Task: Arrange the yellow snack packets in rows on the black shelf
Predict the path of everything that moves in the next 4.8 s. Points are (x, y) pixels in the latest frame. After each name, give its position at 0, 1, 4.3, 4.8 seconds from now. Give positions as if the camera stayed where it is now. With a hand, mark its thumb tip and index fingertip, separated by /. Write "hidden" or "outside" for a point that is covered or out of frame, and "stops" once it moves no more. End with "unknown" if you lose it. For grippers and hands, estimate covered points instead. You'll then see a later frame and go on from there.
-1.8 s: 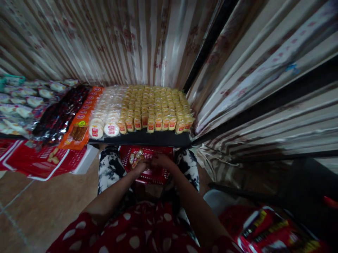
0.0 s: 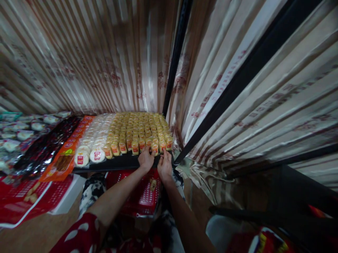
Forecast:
left hand: (153, 152)/(151, 148) (155, 152)/(154, 151) (140, 184)/(141, 181) (143, 179)/(143, 174)

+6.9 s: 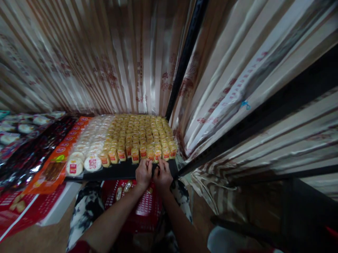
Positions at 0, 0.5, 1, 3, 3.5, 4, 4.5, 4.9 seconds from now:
yellow snack packet: hidden hidden hidden hidden hidden (134, 198) (140, 165) (142, 158)
left hand: (149, 163)/(150, 163) (150, 163)/(150, 161) (149, 166)/(152, 164) (140, 189)/(146, 193) unknown

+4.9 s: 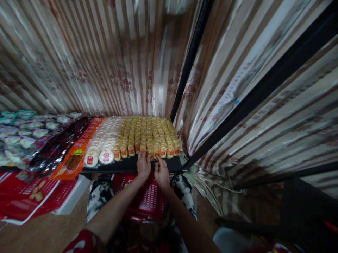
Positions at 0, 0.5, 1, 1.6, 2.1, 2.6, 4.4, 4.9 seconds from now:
left hand: (148, 156)/(147, 151) (149, 157)/(150, 154) (150, 161)/(152, 153) (148, 163)/(152, 155) (141, 165)/(144, 153) (141, 166)/(145, 154) unknown

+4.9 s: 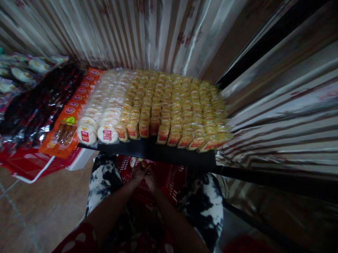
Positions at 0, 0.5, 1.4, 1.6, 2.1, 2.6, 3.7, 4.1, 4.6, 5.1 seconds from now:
yellow snack packet: hidden (145, 172) (148, 132) (151, 132) (153, 130) (154, 131) (156, 133) (156, 134) (155, 131) (153, 134)

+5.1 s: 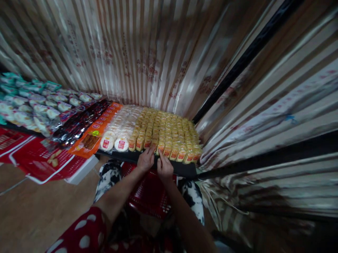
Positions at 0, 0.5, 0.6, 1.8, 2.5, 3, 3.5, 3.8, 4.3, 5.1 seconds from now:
yellow snack packet: hidden hidden hidden (141, 188) (144, 179) (149, 173) (146, 156) (146, 152) (147, 147) (147, 145)
left hand: (152, 154)/(156, 147) (141, 189)/(142, 187) (139, 191)/(141, 190) unknown
right hand: (161, 159)/(160, 151) (145, 187)/(141, 186) (142, 189)/(139, 190) (139, 184)/(137, 187) (147, 183)/(146, 178) (151, 179)/(152, 173) (148, 163)/(150, 157) (148, 159)/(149, 152) (151, 158)/(151, 149) (154, 157)/(153, 148)

